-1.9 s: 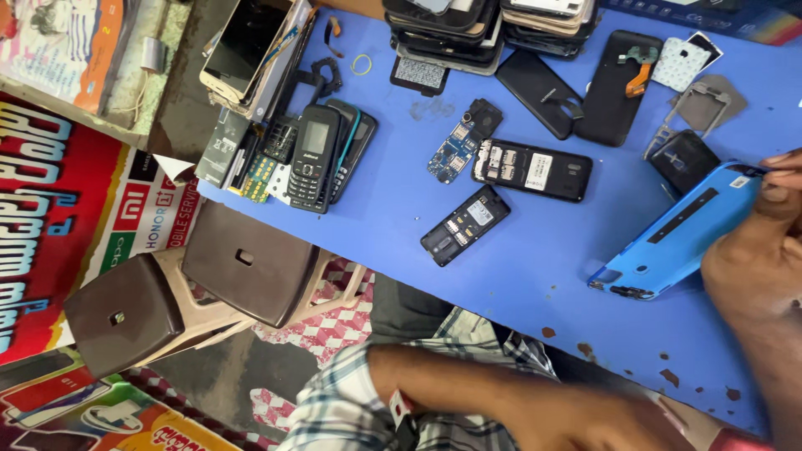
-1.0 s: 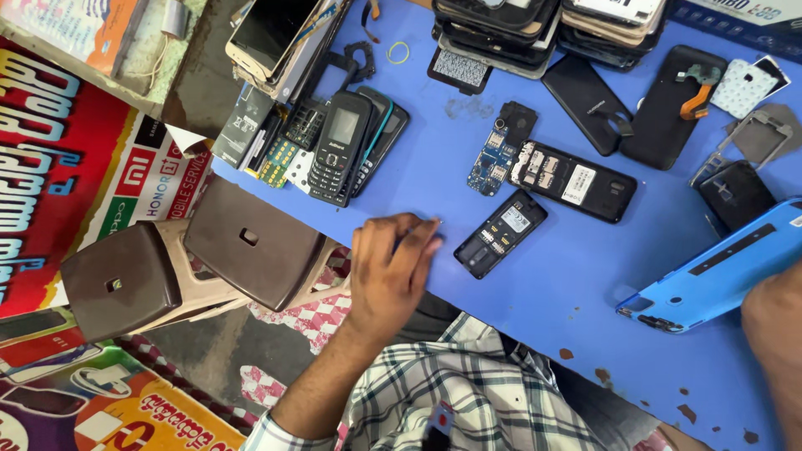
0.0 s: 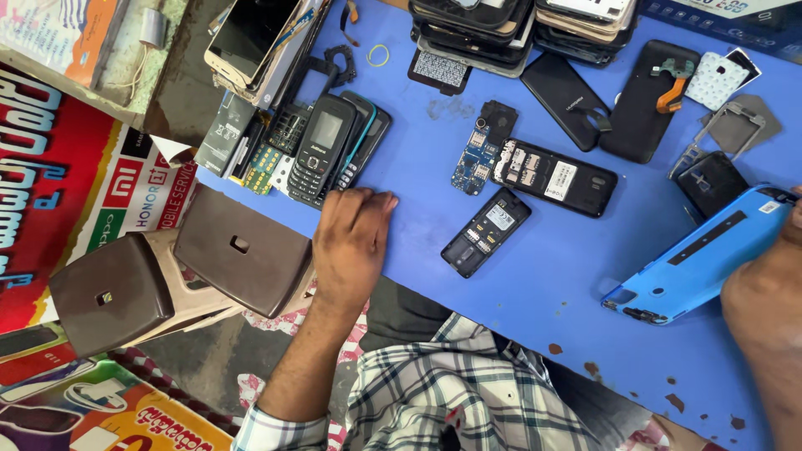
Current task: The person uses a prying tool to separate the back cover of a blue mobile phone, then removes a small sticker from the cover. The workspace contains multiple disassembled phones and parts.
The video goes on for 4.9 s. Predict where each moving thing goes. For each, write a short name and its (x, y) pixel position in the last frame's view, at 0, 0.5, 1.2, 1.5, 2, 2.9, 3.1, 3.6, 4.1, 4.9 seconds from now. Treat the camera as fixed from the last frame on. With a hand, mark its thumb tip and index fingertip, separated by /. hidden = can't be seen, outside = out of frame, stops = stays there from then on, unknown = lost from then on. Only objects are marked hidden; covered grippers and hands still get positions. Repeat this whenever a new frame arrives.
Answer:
blue phone back cover: (697, 257) (699, 259) (691, 252) (697, 254) (731, 248) (760, 206) (762, 215) (753, 219) (761, 225) (766, 212)
left hand: (395, 203)/(387, 196) (444, 232)/(443, 202) (533, 226)/(541, 169) (536, 222)/(539, 161) (720, 249)/(734, 167) (754, 197)/(801, 145) (745, 202)/outside (729, 211)/(781, 144) stops
right hand: (767, 233)/(779, 230) (749, 224)/(746, 228) (793, 200)/(799, 208) (801, 192)/outside outside (795, 191)/outside (797, 192)/outside (790, 203)/(799, 184) (781, 215)/(791, 187) (785, 212)/(797, 192)

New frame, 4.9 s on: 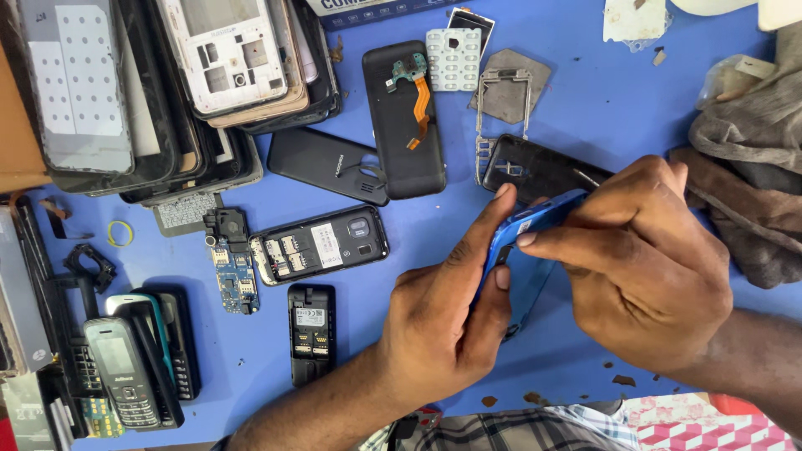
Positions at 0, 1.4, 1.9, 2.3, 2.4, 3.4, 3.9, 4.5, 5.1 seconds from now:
blue phone back cover: (525, 266) (533, 278) (529, 284) (526, 292) (524, 298) (534, 285) stops
left hand: (498, 276)/(498, 191) (508, 275)/(506, 192) (510, 274)/(505, 193) (509, 275)/(510, 196) (509, 275)/(511, 197) (511, 276)/(521, 203) stops

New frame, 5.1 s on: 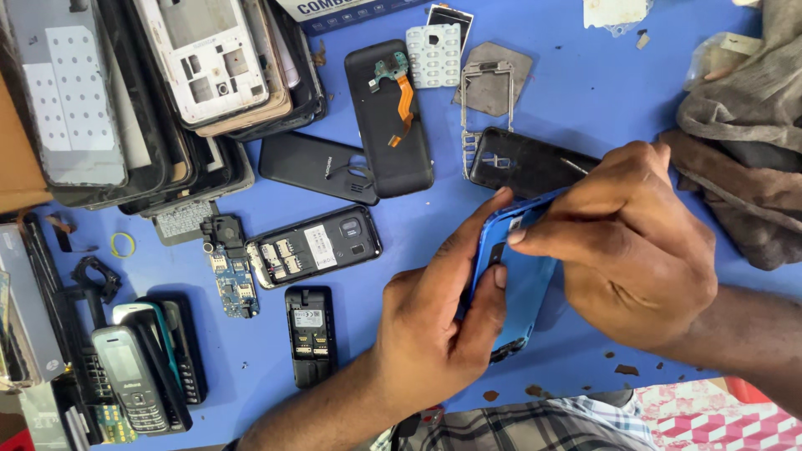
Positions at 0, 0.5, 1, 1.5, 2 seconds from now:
right hand: (547, 219)/(525, 231) (534, 236)/(521, 237) (542, 223)/(524, 229) (537, 221)/(522, 227) (531, 224)/(523, 224)

